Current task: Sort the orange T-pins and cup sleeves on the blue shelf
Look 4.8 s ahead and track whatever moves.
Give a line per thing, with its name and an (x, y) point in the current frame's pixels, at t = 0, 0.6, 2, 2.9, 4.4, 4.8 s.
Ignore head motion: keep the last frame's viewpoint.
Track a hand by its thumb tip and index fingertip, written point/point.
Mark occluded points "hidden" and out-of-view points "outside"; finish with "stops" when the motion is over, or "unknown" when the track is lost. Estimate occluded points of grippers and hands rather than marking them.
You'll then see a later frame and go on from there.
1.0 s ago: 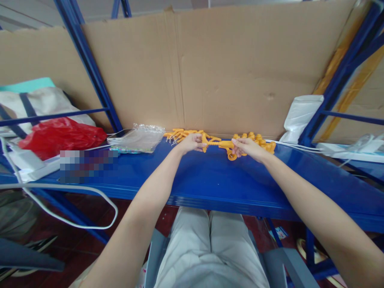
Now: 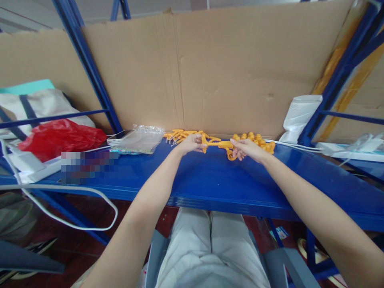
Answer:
right hand: (227, 138)/(232, 151) (226, 145)/(229, 142) (225, 143)/(231, 145) (225, 147)/(229, 142) (227, 140)/(232, 146) (225, 141)/(229, 141)

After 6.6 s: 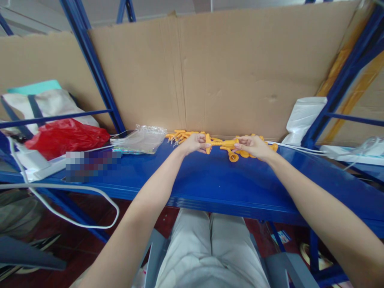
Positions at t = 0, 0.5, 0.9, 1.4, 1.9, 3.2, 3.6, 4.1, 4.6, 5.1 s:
orange T-pin with metal spiral: (212, 143) (213, 142) (212, 144) (212, 144) (213, 144) (211, 144) (212, 144) (213, 145) (225, 137) (221, 147)
left hand: (213, 147)/(209, 144) (213, 146)/(210, 142) (211, 147)/(208, 144) (212, 148)/(209, 145) (213, 148)/(211, 144) (210, 147)/(207, 144) (213, 147)/(210, 145) (213, 148)/(210, 145) (204, 143)/(205, 140) (204, 147)/(208, 145)
right hand: (233, 146)/(230, 145) (230, 143)/(231, 146) (229, 148)/(229, 145) (225, 151)/(225, 142) (225, 149)/(222, 145) (225, 153)/(224, 139) (226, 148)/(225, 143) (226, 149)/(225, 146) (233, 144)/(232, 138) (217, 151)/(224, 150)

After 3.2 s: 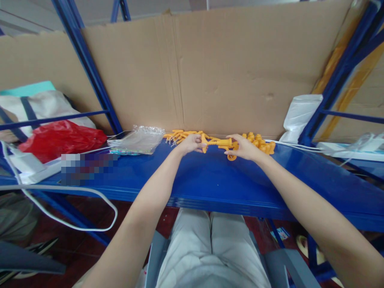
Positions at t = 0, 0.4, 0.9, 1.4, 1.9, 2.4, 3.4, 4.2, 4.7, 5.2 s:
orange T-pin with metal spiral: (209, 143) (210, 143) (211, 144) (223, 136) (219, 146) (224, 146) stops
orange cup sleeve: (226, 143) (228, 144) (228, 146) (234, 141) (233, 147) (232, 154) stops
orange T-pin and sleeve assembly: (230, 155) (230, 155) (230, 155) (230, 155) (227, 155) (224, 154) stops
orange cup sleeve: hidden hidden hidden hidden hidden hidden (243, 150) (242, 147) (241, 143) (244, 142)
left hand: (208, 147)/(205, 143) (211, 146)/(208, 144) (211, 147)/(208, 144) (202, 142)/(204, 139) (203, 147)/(207, 145) (220, 158)/(225, 152) (220, 153)/(223, 148) (213, 156)/(217, 148) (203, 149)/(205, 147) (211, 145)/(214, 140)
right hand: (223, 152)/(222, 139) (224, 147)/(223, 142) (224, 148)/(223, 145) (231, 143)/(230, 137) (215, 150)/(222, 149) (230, 158)/(228, 155) (244, 148)/(241, 147) (239, 152)/(239, 149) (237, 148)/(238, 142) (234, 142)/(240, 143)

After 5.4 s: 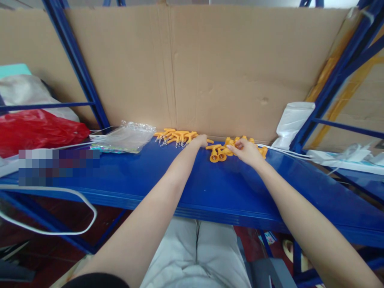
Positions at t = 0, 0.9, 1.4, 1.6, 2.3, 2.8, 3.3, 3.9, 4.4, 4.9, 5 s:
orange T-pin with metal spiral: (208, 142) (200, 132) (201, 142) (199, 138) (198, 148) (195, 145) (198, 146) (203, 147) stops
orange cup sleeve: (237, 145) (232, 149) (233, 152) (232, 152) (233, 152) (231, 146) (228, 147) (224, 147) stops
left hand: (204, 146)/(207, 140) (202, 134)/(201, 122) (204, 139)/(202, 139) (203, 135)/(201, 137) (195, 148)/(193, 148) (191, 146)/(191, 144) (194, 147)/(196, 145) (202, 149)/(201, 145) stops
right hand: (226, 145)/(233, 147) (227, 154)/(223, 149) (224, 157)/(224, 152) (223, 158)/(223, 153) (223, 158)/(225, 153) (227, 150)/(228, 145) (228, 149)/(229, 144) (224, 150)/(227, 144) (222, 148)/(225, 151) (225, 141)/(227, 153) (225, 141)/(226, 152)

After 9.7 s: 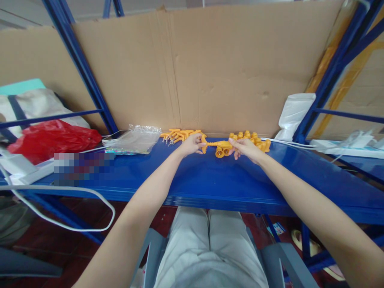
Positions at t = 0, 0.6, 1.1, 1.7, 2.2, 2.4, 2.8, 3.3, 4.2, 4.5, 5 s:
orange T-pin and sleeve assembly: (220, 153) (220, 153) (220, 153) (220, 153) (220, 153) (220, 153) (221, 152) (228, 153) stops
orange T-pin with metal spiral: (208, 144) (208, 145) (208, 145) (199, 137) (209, 144) (211, 144) (211, 144) (212, 144) stops
orange cup sleeve: (224, 145) (225, 145) (224, 145) (201, 150) (210, 151) (211, 151) (213, 152) (215, 151) (219, 150) stops
left hand: (206, 146)/(205, 141) (207, 147)/(206, 141) (206, 147)/(205, 143) (198, 132)/(197, 133) (208, 141)/(210, 138) (213, 144)/(211, 140) (222, 146)/(219, 148) (226, 147)/(225, 148) (193, 141)/(198, 140) (197, 140)/(201, 140) (199, 135)/(202, 138)
right hand: (224, 138)/(227, 148) (224, 139)/(229, 150) (223, 138)/(230, 151) (226, 139)/(228, 150) (237, 135)/(235, 143) (252, 129)/(247, 131) (258, 139)/(262, 135) (251, 147)/(256, 148) (249, 154)/(250, 151) (249, 154)/(251, 152) (251, 155)/(251, 154)

